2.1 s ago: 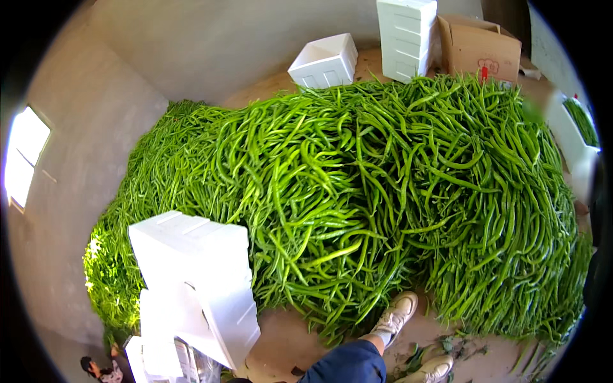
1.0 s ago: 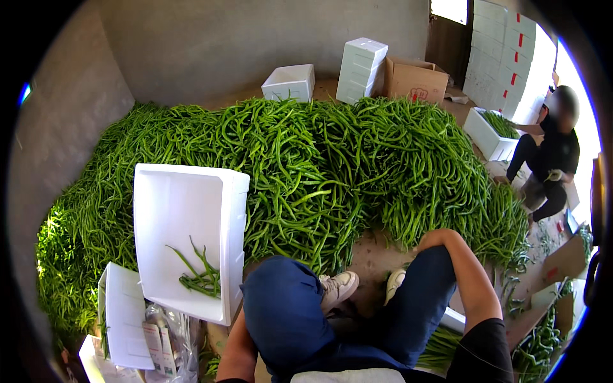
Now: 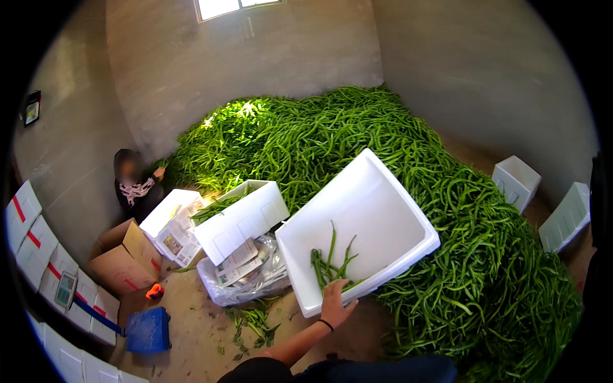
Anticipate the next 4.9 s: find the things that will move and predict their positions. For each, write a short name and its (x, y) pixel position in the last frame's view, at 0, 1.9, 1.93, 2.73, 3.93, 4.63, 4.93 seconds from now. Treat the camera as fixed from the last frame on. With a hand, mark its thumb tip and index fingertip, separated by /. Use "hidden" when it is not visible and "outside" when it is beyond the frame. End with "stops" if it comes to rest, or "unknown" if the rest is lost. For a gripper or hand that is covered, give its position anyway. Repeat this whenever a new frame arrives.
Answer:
white foam box with a few peppers: (354, 235) (237, 276) (244, 276) hidden hidden hidden hidden
left hand: (355, 301)/(345, 283) (253, 313)/(262, 309) (255, 313)/(260, 310) (416, 366)/(407, 369) (570, 293)/(565, 261) unknown
right hand: (451, 381)/outside outside outside outside unknown

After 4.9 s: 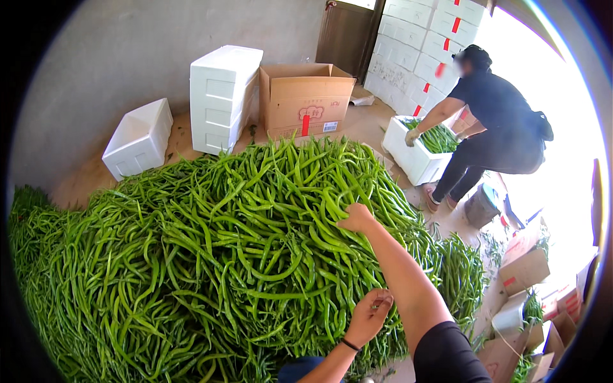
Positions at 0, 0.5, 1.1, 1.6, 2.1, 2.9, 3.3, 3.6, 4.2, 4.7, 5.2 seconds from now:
bunch of curved green peppers: (345, 209) (388, 152) (355, 189) (338, 215) (316, 198) (279, 214) (280, 265) (293, 252) (454, 357) (453, 355) (448, 360)
bunch of long straight green peppers: hidden hidden hidden hidden hidden hidden hidden hidden hidden (239, 326) (223, 293)
left hand: (390, 300)/(391, 296) (383, 297)/(384, 292) (367, 293)/(370, 287) (359, 294)/(364, 290) (381, 314)/(384, 313) (386, 364)/(379, 354) (384, 370)/(383, 362) (399, 375)/(401, 366) (277, 343)/(268, 335) (253, 333)/(252, 331) (241, 301)/(232, 297)
right hand: (338, 222)/(348, 211) (373, 175)/(370, 181) (364, 207)/(360, 203) (341, 231)/(354, 218) (324, 224)/(341, 217) (301, 242)/(305, 225) (292, 275)/(285, 250) (319, 254)/(313, 241) (465, 345)/(463, 337) (446, 361)/(448, 346) (447, 365)/(445, 350)

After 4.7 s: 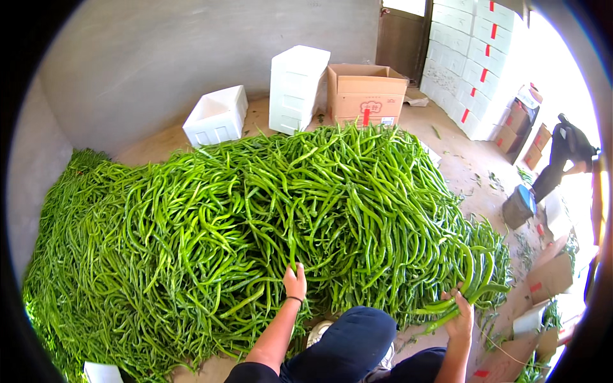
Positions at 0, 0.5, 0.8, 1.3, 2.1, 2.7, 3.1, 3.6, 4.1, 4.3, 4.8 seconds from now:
bunch of curved green peppers: (465, 292) (460, 294) (469, 294) (542, 363) hidden hidden hidden hidden hidden hidden hidden
bunch of long straight green peppers: (292, 257) (283, 234) (286, 268) (408, 285) (429, 306) (403, 311) (404, 301) (402, 310) (441, 321) (446, 319) (370, 290)
left hand: (303, 263)/(301, 265) (296, 243)/(290, 239) (288, 251)/(294, 253) (407, 265)/(423, 273) (434, 295)/(446, 271) (405, 293)/(427, 266) (405, 278)/(414, 264) (394, 268)/(406, 268) (399, 301)/(405, 304) (399, 301)/(403, 303) (369, 270)/(373, 279)
right hand: (458, 295)/(461, 284) (458, 297)/(457, 285) (465, 303)/(470, 277) (531, 362)/(536, 357) (441, 323)/(438, 312) (408, 339)/(397, 331) (406, 341)/(399, 336) unknown

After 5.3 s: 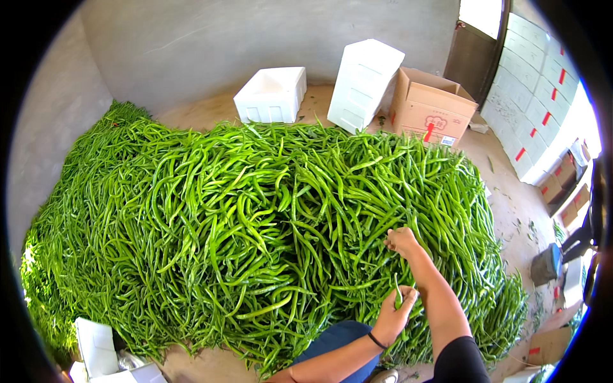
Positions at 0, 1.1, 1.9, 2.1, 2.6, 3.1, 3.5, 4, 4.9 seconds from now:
bunch of long straight green peppers: (398, 302) (414, 304) (408, 349) (428, 364) (426, 327) (388, 329) (385, 333) (386, 324) (350, 340)
thin curved green peppers: hidden (489, 261) hidden outside hidden hidden hidden hidden hidden
handful of green peppers: hidden hidden hidden hidden hidden hidden (408, 232) (402, 232) (507, 252)
left hand: (416, 292)/(417, 295) (431, 308)/(429, 306) (435, 309)/(438, 322) (463, 323)/(469, 332) (442, 304)/(449, 305) (375, 291)/(384, 304) (368, 291)/(376, 308) (377, 287)/(383, 303) (353, 302)/(359, 308)
right hand: (387, 231)/(388, 236) (483, 263)/(481, 254) unknown

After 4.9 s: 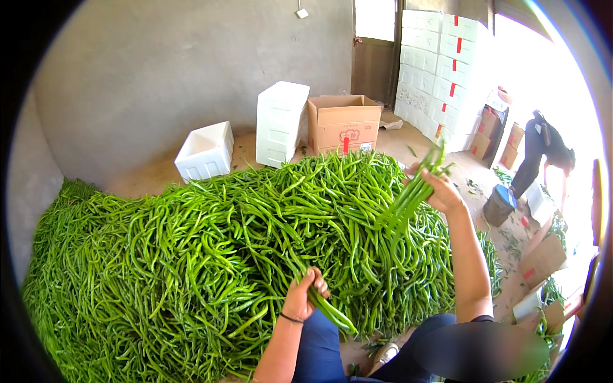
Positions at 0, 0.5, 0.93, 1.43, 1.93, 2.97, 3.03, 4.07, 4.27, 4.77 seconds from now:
bunch of long straight green peppers: (321, 302) (339, 307) (306, 322) (307, 330) (328, 330) (329, 321) (329, 322) (372, 326) (380, 330) (373, 330)
handful of green peppers: (414, 194) (353, 290) (363, 298) (352, 300) (330, 295) (362, 293) (367, 287) hidden hidden hidden
left hand: (310, 271)/(317, 274) (342, 278)/(343, 269) (295, 300)/(295, 290) (291, 299)/(291, 304) (335, 310)/(332, 300) (320, 294)/(324, 284) (323, 295)/(329, 282) (355, 303)/(361, 300) (379, 304)/(382, 297) (388, 296)/(391, 298)
right hand: (423, 170)/(414, 166) (331, 267)/(327, 264) (344, 273)/(339, 276) (341, 273)/(331, 281) (327, 276)/(319, 285) (358, 317)/(360, 307) (368, 309)/(374, 302) (496, 332)/(493, 326) (403, 335)/(398, 329) (504, 335)/(502, 335)

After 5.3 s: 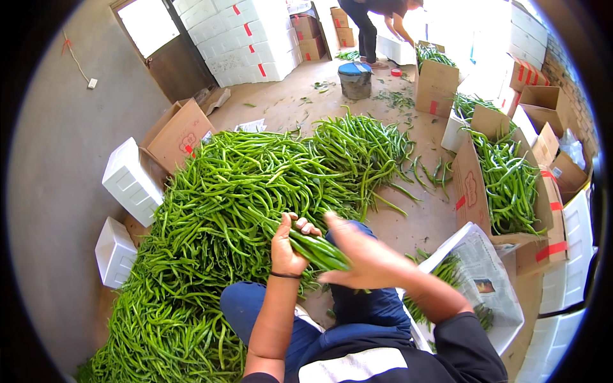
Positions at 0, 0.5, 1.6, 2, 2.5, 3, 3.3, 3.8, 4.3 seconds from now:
bunch of long straight green peppers: (314, 249) (362, 278) (428, 299) hidden hidden hidden hidden hidden hidden
small bunch of green peppers: hidden hidden hidden hidden hidden (238, 154) (220, 154) (242, 175) (215, 136)
left hand: (283, 214)/(293, 217) (259, 223)/(269, 239) (301, 302)/(301, 300) (302, 256)/(326, 253) (247, 206)/(246, 203) (240, 200)/(245, 197) (244, 197)/(250, 195) (238, 199)/(243, 197) (237, 200)/(242, 198)
right hand: (339, 264)/(345, 210) (388, 297)/(387, 275) (441, 282)/(450, 279) (360, 243)/(361, 230) (234, 170)/(238, 165) (241, 160)/(245, 154) (230, 155)/(236, 149) (255, 179)/(260, 170) (228, 149)/(236, 143)

